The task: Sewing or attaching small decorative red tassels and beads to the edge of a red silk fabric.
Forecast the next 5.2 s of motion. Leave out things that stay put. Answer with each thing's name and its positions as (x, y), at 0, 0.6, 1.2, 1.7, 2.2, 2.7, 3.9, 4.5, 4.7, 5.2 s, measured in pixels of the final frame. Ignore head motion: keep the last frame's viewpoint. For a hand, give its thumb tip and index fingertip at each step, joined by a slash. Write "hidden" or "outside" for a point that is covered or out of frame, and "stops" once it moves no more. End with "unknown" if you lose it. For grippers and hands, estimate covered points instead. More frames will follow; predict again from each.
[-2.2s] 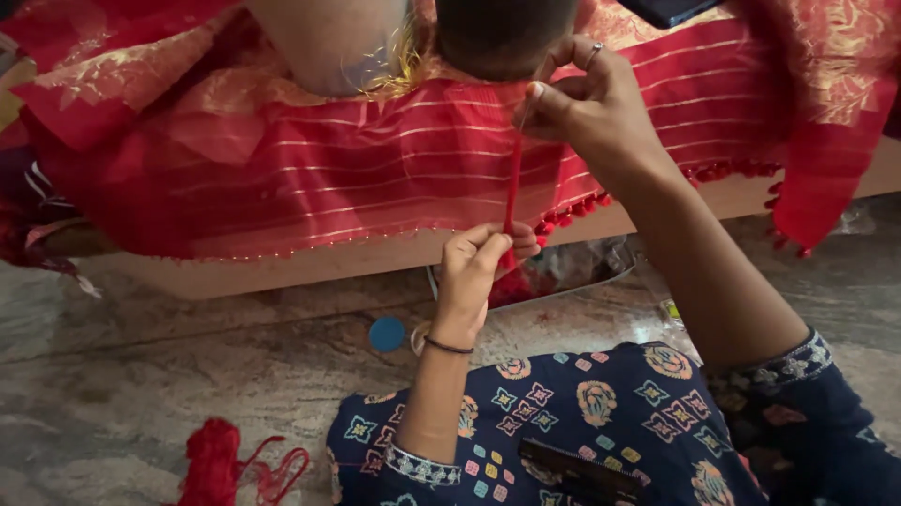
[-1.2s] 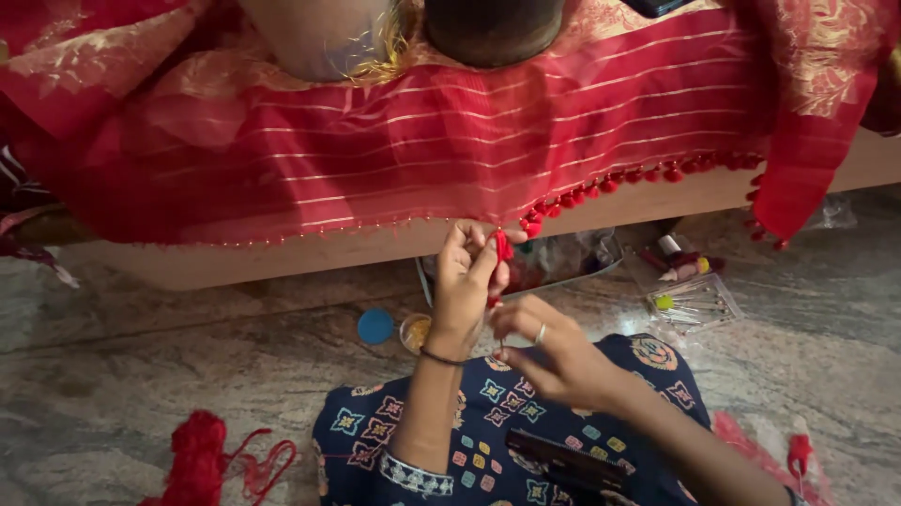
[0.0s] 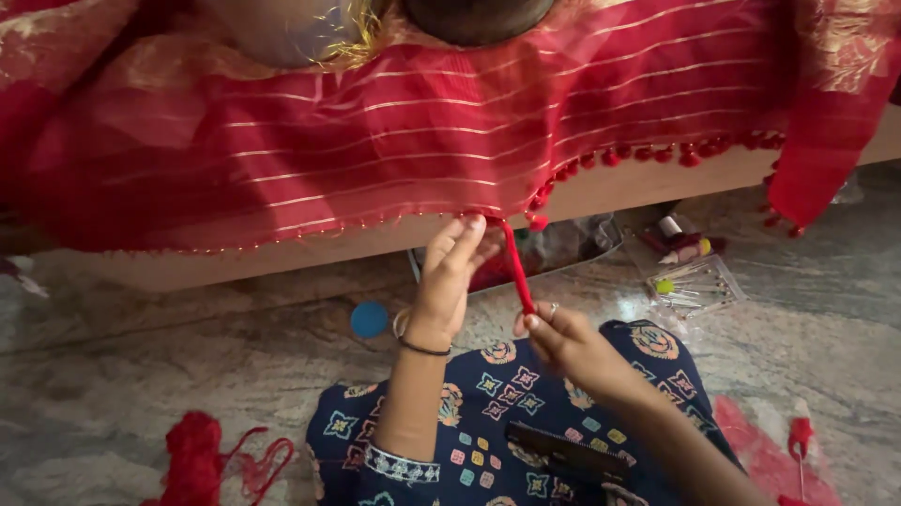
red silk thread bundle (tassel): (517, 270) (550, 338) (525, 289) (518, 287) (506, 271) (509, 274) (515, 277) (498, 268) (499, 270) (529, 291)
left hand: (476, 224)/(498, 218) (468, 228)/(473, 228) (476, 249)/(477, 252) (481, 251)/(480, 253) (486, 250)/(485, 252) (486, 250)/(487, 252) (485, 236)/(486, 231) (484, 233)/(491, 228) (482, 231)/(487, 225) (474, 221)/(477, 215)
right hand: (531, 324)/(516, 329) (563, 364)/(552, 355) (500, 252)/(490, 244) (510, 259)/(506, 259) (507, 246)/(503, 248) (508, 246)/(503, 247) (505, 238)/(503, 240) (505, 232)/(500, 235) (503, 231)/(497, 234) (528, 255)/(522, 250)

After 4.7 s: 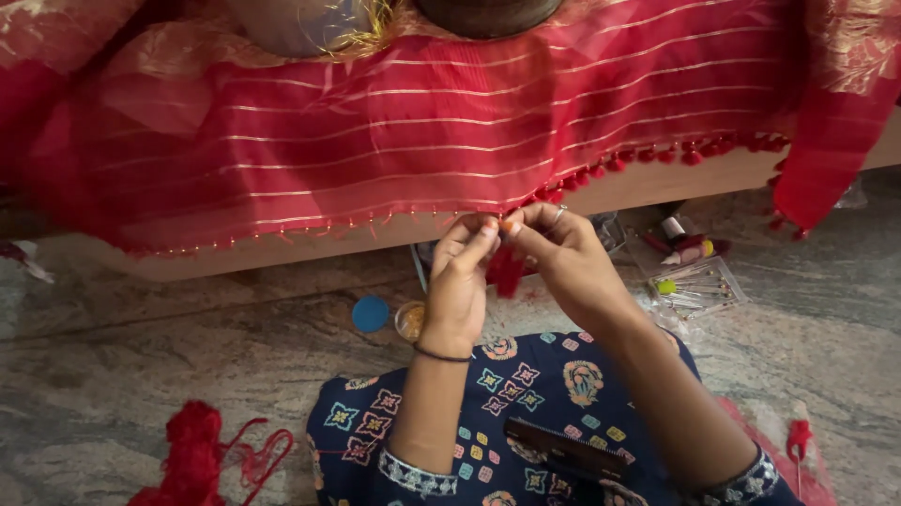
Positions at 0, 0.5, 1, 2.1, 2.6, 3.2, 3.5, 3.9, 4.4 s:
red silk thread bundle (tassel): (507, 267) (537, 289) (552, 258) (542, 257) (512, 262) (503, 282) (499, 285) (495, 287) (493, 230)
thin metal needle: hidden (521, 248) (536, 248) (499, 234) hidden hidden hidden hidden hidden
left hand: (490, 227)/(496, 221) (481, 216)/(484, 211) (480, 244)/(486, 237) (482, 244)/(484, 239) (487, 244)/(479, 229) (494, 228)/(512, 217) (484, 238)/(509, 237) (480, 242)/(507, 236) (487, 238)/(512, 245)
right hand: (512, 227)/(506, 230) (536, 252)/(530, 247) (518, 243)/(517, 241) (511, 235)/(514, 231) (517, 238)/(507, 221) (509, 200)/(498, 195) (503, 194)/(493, 190) (499, 188)/(492, 192) (517, 113)/(506, 112)

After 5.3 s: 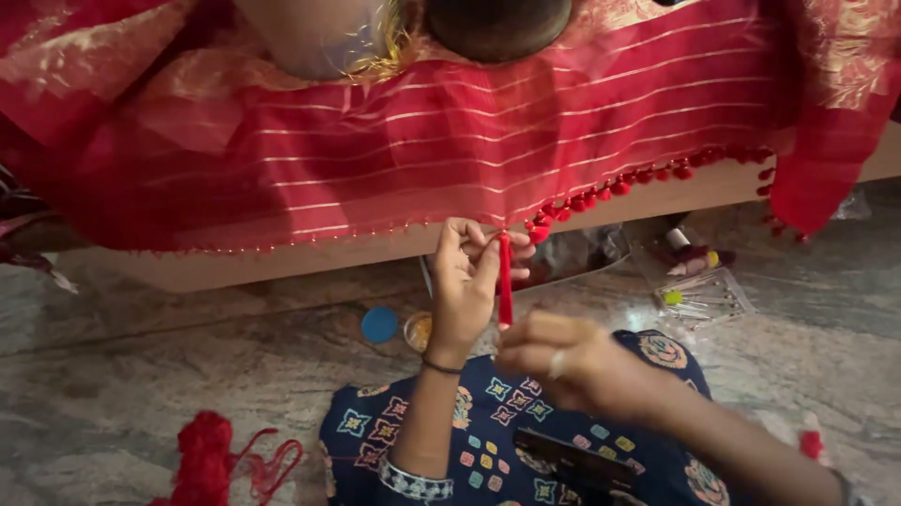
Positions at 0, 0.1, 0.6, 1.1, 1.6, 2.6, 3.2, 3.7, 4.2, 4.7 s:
red silk thread bundle (tassel): (505, 278) (503, 276) (510, 253) (516, 255) (540, 258) (515, 281) (514, 259) (503, 254) (508, 260) (510, 259)
dark comb: (574, 460) (574, 460) (574, 460) (574, 460) (574, 460) (574, 460) (574, 460) (533, 446) (590, 277) (586, 280)
left hand: (496, 237)/(481, 239) (496, 242)/(483, 244) (505, 249)/(490, 258) (506, 237)/(525, 238) (502, 233)/(514, 230) (498, 253)/(509, 245) (513, 234)/(528, 236) (490, 230)/(507, 229) (503, 230)/(521, 235) (501, 230)/(519, 235)
right hand: (528, 363)/(509, 359) (514, 376)/(495, 362) (516, 235)/(505, 238) (522, 262)/(506, 274) (571, 294)/(548, 299) (510, 239)/(503, 249) (520, 254)/(513, 247) (551, 450)/(547, 428) (586, 286)/(555, 259) (576, 277)/(570, 257)

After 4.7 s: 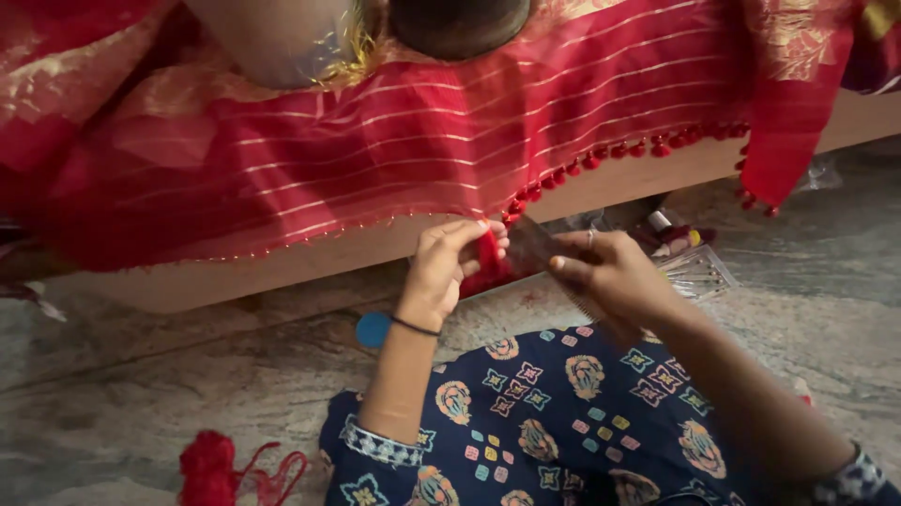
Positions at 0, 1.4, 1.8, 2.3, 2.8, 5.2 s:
dark comb: (556, 264) (548, 426) stops
left hand: (478, 226)/(495, 228) (492, 241)/(507, 234) (493, 234)/(504, 233) (493, 236)/(498, 235) (497, 237)/(499, 237) (491, 225)/(493, 227)
right hand: (553, 264)/(546, 246) (501, 259)/(489, 263) (524, 205)/(517, 181) (448, 68)/(430, 39) (423, 47)/(416, 34) unknown

